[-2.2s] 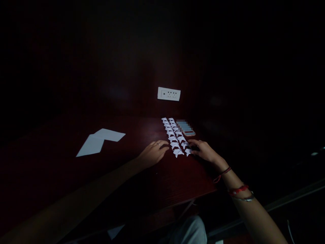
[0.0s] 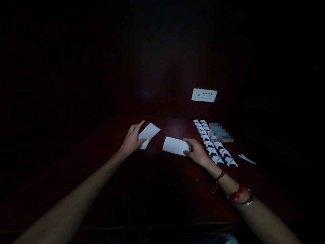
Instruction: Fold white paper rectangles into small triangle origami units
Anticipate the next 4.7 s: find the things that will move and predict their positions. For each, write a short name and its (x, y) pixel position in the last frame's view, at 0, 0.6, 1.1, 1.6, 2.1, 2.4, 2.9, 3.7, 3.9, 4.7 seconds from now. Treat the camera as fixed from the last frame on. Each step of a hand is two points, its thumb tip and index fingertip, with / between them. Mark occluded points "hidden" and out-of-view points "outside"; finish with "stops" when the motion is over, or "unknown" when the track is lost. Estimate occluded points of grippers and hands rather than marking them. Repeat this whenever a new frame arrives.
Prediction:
white paper rectangle: (148, 136) (169, 145) (169, 140) (142, 140) stops
white origami paper: (176, 146) (179, 152) (179, 152) (177, 151) (183, 155) (186, 157) (188, 158) (186, 161) stops
left hand: (145, 138)/(143, 121) (165, 148)/(164, 125) (158, 142)/(156, 125) (139, 140)/(139, 129) (168, 160)/(173, 156) (169, 158)/(176, 154) (171, 159)/(177, 152) (171, 162)/(176, 153) stops
right hand: (185, 152)/(183, 140) (178, 146)/(177, 144) (181, 140)/(180, 139) (177, 153)/(177, 143) (183, 158)/(183, 148) (187, 155)/(184, 149) (186, 153)/(182, 144) (187, 153)/(182, 153) (185, 156)/(180, 157) (185, 156)/(179, 157)

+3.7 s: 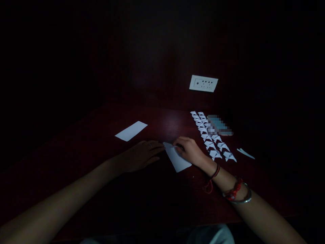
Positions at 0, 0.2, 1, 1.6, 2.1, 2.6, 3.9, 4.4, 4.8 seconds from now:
right hand: (178, 148)/(173, 148) (177, 152)/(170, 152) (176, 152)/(170, 153) (175, 152)/(170, 154) (176, 152)/(169, 154) (179, 153)/(169, 154) (177, 151)/(169, 147) (180, 152)/(176, 152) (185, 149)/(184, 150)

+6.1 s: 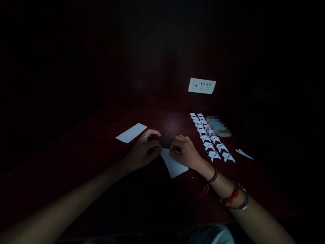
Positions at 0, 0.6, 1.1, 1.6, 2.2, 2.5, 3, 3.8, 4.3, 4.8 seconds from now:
white origami paper: (174, 163) (174, 161) (182, 154) (170, 155) (164, 161) stops
left hand: (160, 149)/(162, 151) (158, 148)/(161, 150) (147, 137)/(147, 139) (162, 161)/(170, 154) (158, 157)/(167, 155) (157, 158)/(167, 156) (152, 159)/(167, 155) (150, 159)/(168, 156) (152, 157)/(167, 154) (156, 157)/(168, 156)
right hand: (172, 151)/(172, 153) (173, 148)/(170, 147) (183, 143)/(180, 145) (177, 151)/(174, 140) (176, 154)/(170, 157) (177, 156)/(170, 159) (177, 156)/(170, 159) (175, 157)/(169, 159) (172, 156)/(168, 154) (176, 152)/(175, 152)

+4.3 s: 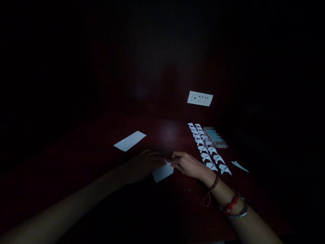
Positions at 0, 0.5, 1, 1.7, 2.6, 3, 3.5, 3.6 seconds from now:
white origami paper: (163, 171) (163, 171) (160, 174) (159, 171) (173, 174) (171, 165) (169, 164) (168, 165)
left hand: (151, 167)/(167, 164) (156, 167)/(168, 166) (161, 161)/(164, 162) (159, 158)/(159, 162) (161, 162)/(166, 158) (160, 173)/(167, 170) (157, 170)/(165, 167) (156, 170)/(165, 167)
right hand: (172, 166)/(168, 164) (176, 162)/(175, 162) (170, 162)/(169, 163) (174, 161)/(173, 164) (173, 158)/(174, 151) (176, 166)/(175, 149) (178, 161)/(171, 160) (176, 164)/(170, 163)

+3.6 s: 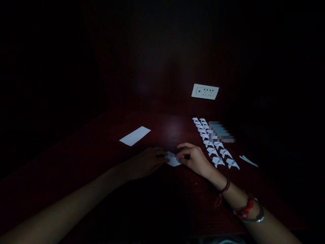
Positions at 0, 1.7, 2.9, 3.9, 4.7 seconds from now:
right hand: (182, 158)/(176, 157) (183, 161)/(179, 163) (186, 159)/(182, 161) (182, 154)/(180, 149) (177, 156)/(173, 158)

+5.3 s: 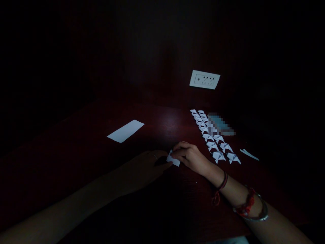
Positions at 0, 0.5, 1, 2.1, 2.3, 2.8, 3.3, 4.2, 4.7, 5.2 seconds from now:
white origami paper: (173, 159) (174, 160) (175, 159) (178, 162) (177, 161) (176, 162) (176, 161) (172, 152) (172, 159) (173, 162)
left hand: (162, 171)/(172, 165) (160, 172)/(172, 165) (161, 172)/(173, 166) (166, 167)/(175, 163) (165, 167)/(175, 164) (164, 167)/(174, 163) (162, 154)/(166, 153) (165, 151)/(164, 152) (166, 152)/(169, 154) (168, 156)/(173, 157)
right hand: (176, 157)/(170, 159) (177, 157)/(170, 159) (183, 156)/(178, 158) (192, 162)/(182, 162) (194, 162)/(187, 164) (192, 163)/(181, 164) (181, 162)/(178, 153) (181, 150)/(178, 150) (178, 156)/(175, 154) (178, 159)/(175, 160)

